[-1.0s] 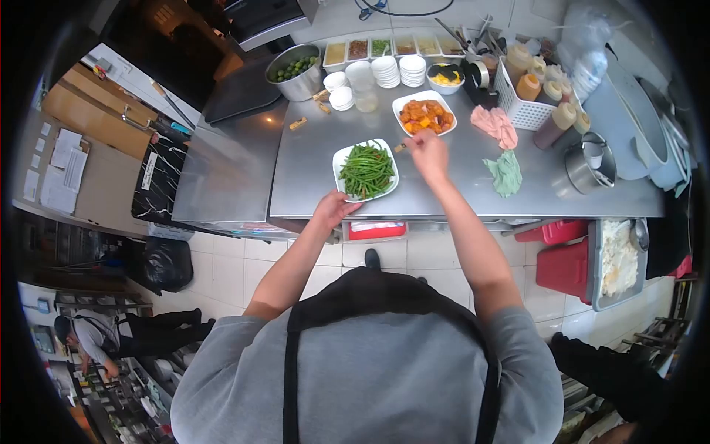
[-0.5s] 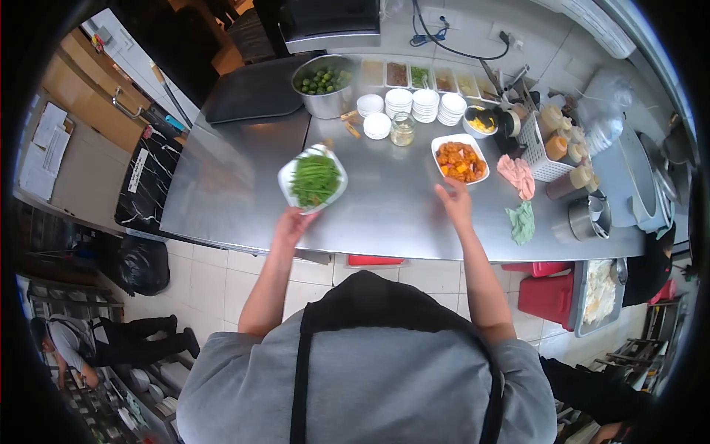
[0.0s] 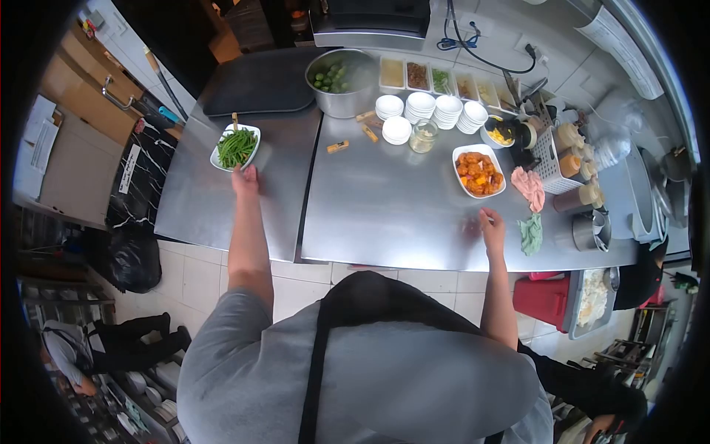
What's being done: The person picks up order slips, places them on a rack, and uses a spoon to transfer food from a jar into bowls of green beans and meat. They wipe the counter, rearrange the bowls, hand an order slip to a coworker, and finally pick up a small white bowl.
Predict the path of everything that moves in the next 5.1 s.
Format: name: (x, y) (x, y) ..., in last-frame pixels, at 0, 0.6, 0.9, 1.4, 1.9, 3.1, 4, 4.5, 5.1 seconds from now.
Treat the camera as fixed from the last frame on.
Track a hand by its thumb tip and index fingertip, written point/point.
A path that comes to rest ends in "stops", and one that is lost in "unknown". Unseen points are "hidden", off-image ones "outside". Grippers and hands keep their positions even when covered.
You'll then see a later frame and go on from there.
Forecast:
wooden clothespin: (338, 145) (348, 131) stops
small condiment spoon: hidden hidden hidden hidden (475, 78) (479, 96) (505, 154) (516, 169) (506, 109)
left hand: (241, 161)/(243, 161) (346, 135)/(338, 119) (354, 174)/(343, 160) (322, 212)/(327, 218) (338, 179)/(334, 185) unknown
right hand: (480, 209)/(481, 208) (486, 207)/(487, 204) (508, 167)/(507, 164) (460, 87)/(464, 85) (477, 80)/(477, 78) (482, 93)/(483, 96) (518, 166)/(514, 163) (530, 177)/(526, 172) (517, 119)/(513, 113)

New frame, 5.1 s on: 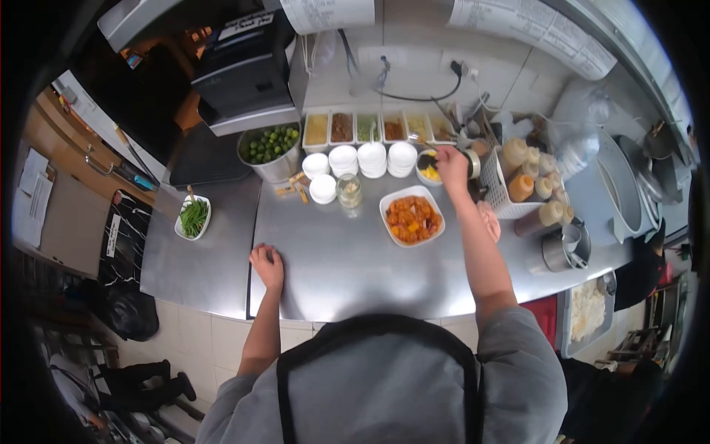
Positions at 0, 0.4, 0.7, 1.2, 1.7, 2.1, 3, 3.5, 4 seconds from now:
small condiment spoon: (428, 145) (405, 123) hidden hidden hidden hidden hidden hidden hidden
small white bowl: hidden hidden hidden hidden hidden hidden (427, 312) (508, 349) (532, 332)
left hand: (273, 249)/(270, 247) (273, 250)/(269, 246) (273, 251)/(267, 245) (345, 297)/(337, 281) (352, 294)/(348, 279) (351, 294)/(348, 279) (351, 296)/(348, 282) (422, 309)/(423, 294) (519, 331)/(523, 322)
right hand: (441, 153)/(437, 148) (414, 132)/(412, 129) (476, 209)/(478, 211) (471, 314)/(471, 311) (421, 282)/(424, 276) (426, 283)/(430, 277) (443, 299)/(439, 294) (508, 351)/(510, 348) (537, 358)/(544, 352)

